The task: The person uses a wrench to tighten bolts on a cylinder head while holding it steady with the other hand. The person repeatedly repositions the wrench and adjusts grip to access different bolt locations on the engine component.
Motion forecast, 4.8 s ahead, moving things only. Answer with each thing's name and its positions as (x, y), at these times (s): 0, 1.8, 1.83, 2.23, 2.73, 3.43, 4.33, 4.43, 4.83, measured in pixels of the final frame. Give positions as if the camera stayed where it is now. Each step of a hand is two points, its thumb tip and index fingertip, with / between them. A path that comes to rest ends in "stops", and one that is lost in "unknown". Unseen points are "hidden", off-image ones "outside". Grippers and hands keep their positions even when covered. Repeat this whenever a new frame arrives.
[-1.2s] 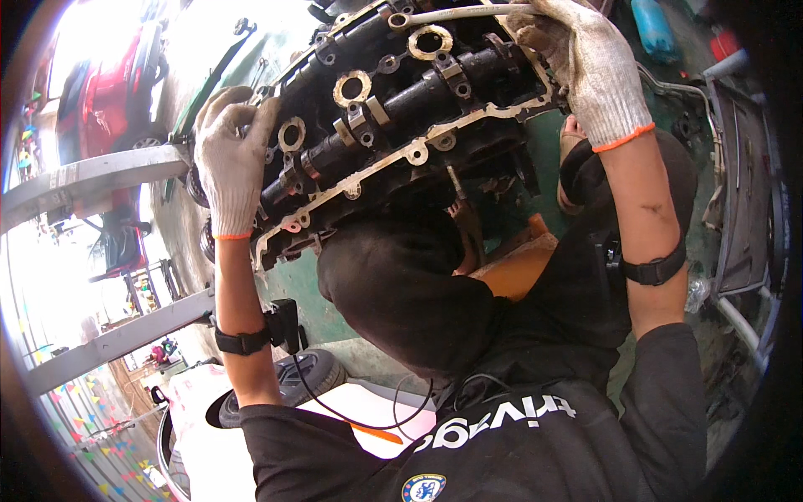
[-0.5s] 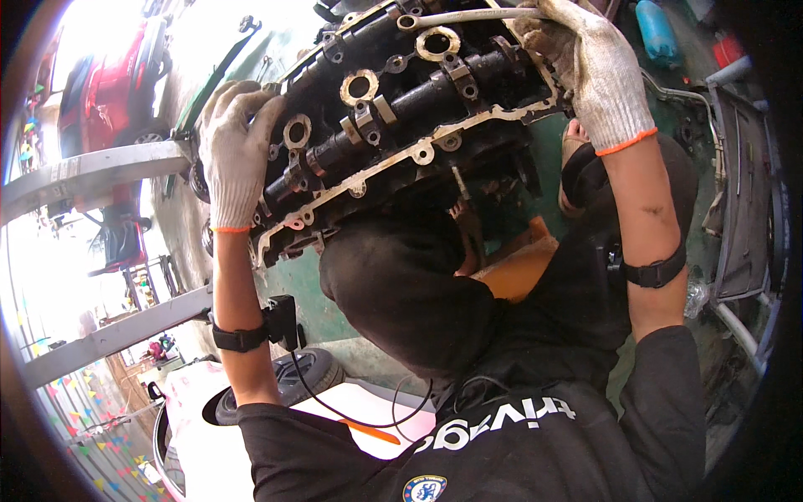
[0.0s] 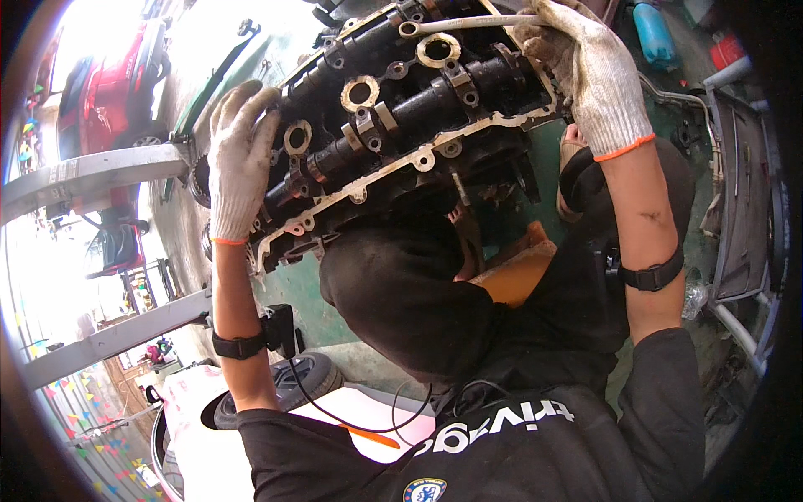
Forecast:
silver ring wrench: (483, 21) hidden hidden hidden (480, 5) (348, 53) (321, 64) (320, 60) (354, 23)
dark metal bolt: hidden (392, 204) (385, 206) (348, 172) hidden hidden hidden hidden hidden
left hand: (271, 115)/(269, 97) (374, 211)/(382, 186) (367, 209)/(376, 185) (318, 175)/(320, 150) (270, 92)/(270, 82) (269, 80)/(285, 52) (299, 68)/(303, 60) (298, 70)/(301, 62) (294, 74)/(301, 69)
right hand: (547, 3)/(539, 1) outside outside outside (554, 8)/outside (386, 31)/(372, 30) (322, 59)/(337, 47) (309, 51)/(349, 38) outside

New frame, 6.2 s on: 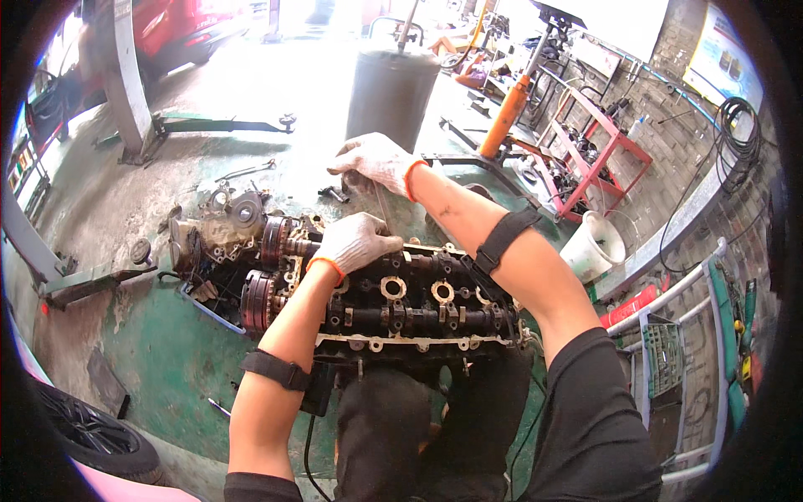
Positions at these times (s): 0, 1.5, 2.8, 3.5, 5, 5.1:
silver ring wrench: (380, 203) (386, 196) (427, 216) (411, 217) (491, 231) (492, 232)
left hand: (402, 245)/(383, 241) (400, 237)/(386, 236) (385, 243)/(384, 238) (398, 241)/(385, 237) (390, 243)/(385, 234) (388, 243)/(382, 233)
right hand: (327, 167)/(332, 172) (357, 177)/(363, 177) (457, 182)/(447, 189) (411, 194)/(412, 196) (525, 246)/(518, 237) (529, 249)/(522, 241)

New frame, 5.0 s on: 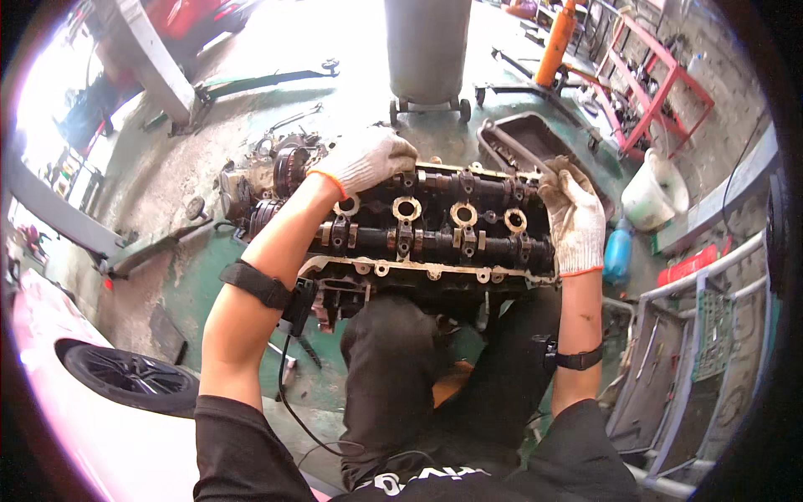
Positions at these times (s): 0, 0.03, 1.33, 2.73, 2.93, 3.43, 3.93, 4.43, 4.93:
silver ring wrench: (523, 151) (525, 152) (525, 194) (530, 187) (487, 162) (456, 165) (451, 134) (389, 131) (552, 183)
left hand: (410, 165)/(408, 156) (409, 165)/(405, 156) (400, 158)/(391, 150) (403, 149)/(384, 147) (402, 133)/(393, 136) (413, 154)/(395, 145) (422, 156)/(407, 149) (419, 164)/(403, 162) (414, 158)/(402, 150)
right hand: (563, 169)/(555, 159) (568, 173)/(561, 163) (568, 206)/(559, 194) (572, 204)/(562, 191) (539, 176)/(532, 167) (493, 159)/(483, 153) (462, 107)/(459, 108) (353, 100)/(355, 91) (588, 167)/(583, 164)

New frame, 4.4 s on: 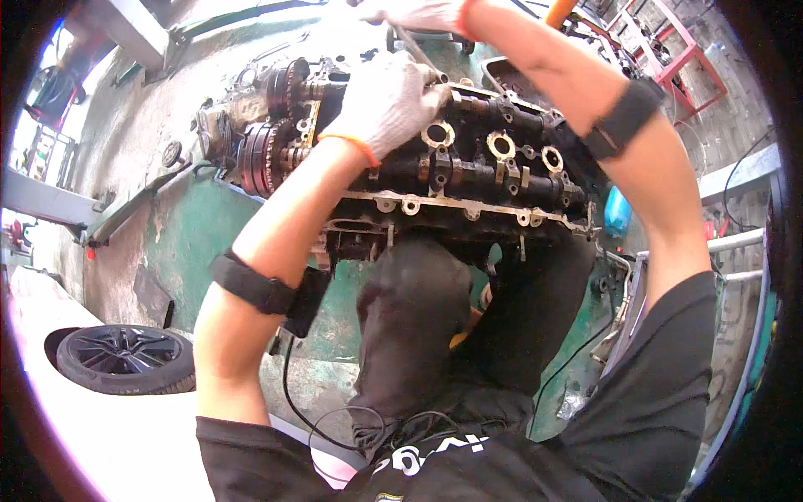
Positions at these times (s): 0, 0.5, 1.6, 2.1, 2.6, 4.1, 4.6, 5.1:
silver ring wrench: (412, 45) (585, 127) (559, 162) (559, 160) (558, 159) (551, 170) stops
left hand: (450, 84)/(427, 82) (440, 79)/(422, 69) (428, 74)/(414, 68) (433, 78)/(410, 68) (430, 76)/(416, 65) (440, 82)/(404, 79) (436, 89)/(414, 85) (437, 89)/(426, 82)
right hand: (371, 7)/outside (623, 118)/(618, 113) (603, 156)/(592, 150) (601, 152)/(588, 148) (599, 154)/(585, 148) (594, 161)/(588, 160) stops

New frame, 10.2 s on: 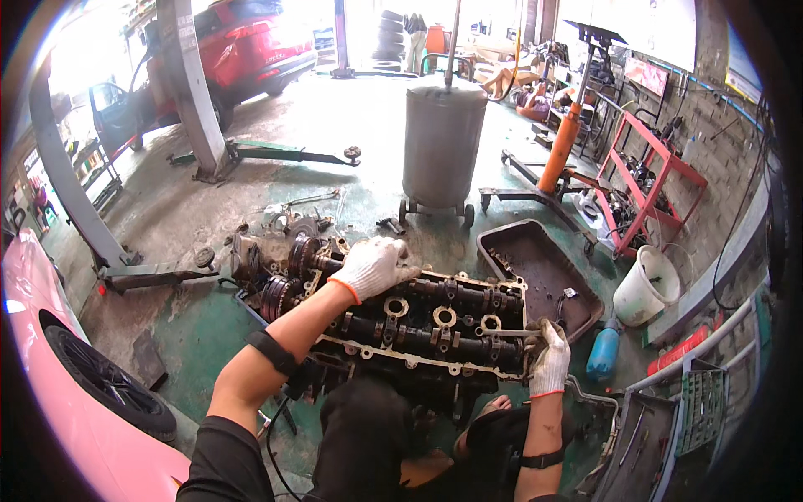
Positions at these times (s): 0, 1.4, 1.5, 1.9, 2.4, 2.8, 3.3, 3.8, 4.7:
left hand: (417, 269)/(396, 260) (407, 262)/(397, 253) (409, 257)/(392, 251) (405, 256)/(387, 248) (405, 258)/(399, 244) (409, 259)/(388, 256) (411, 263)/(397, 252) (408, 263)/(383, 259) (419, 260)/(403, 261)

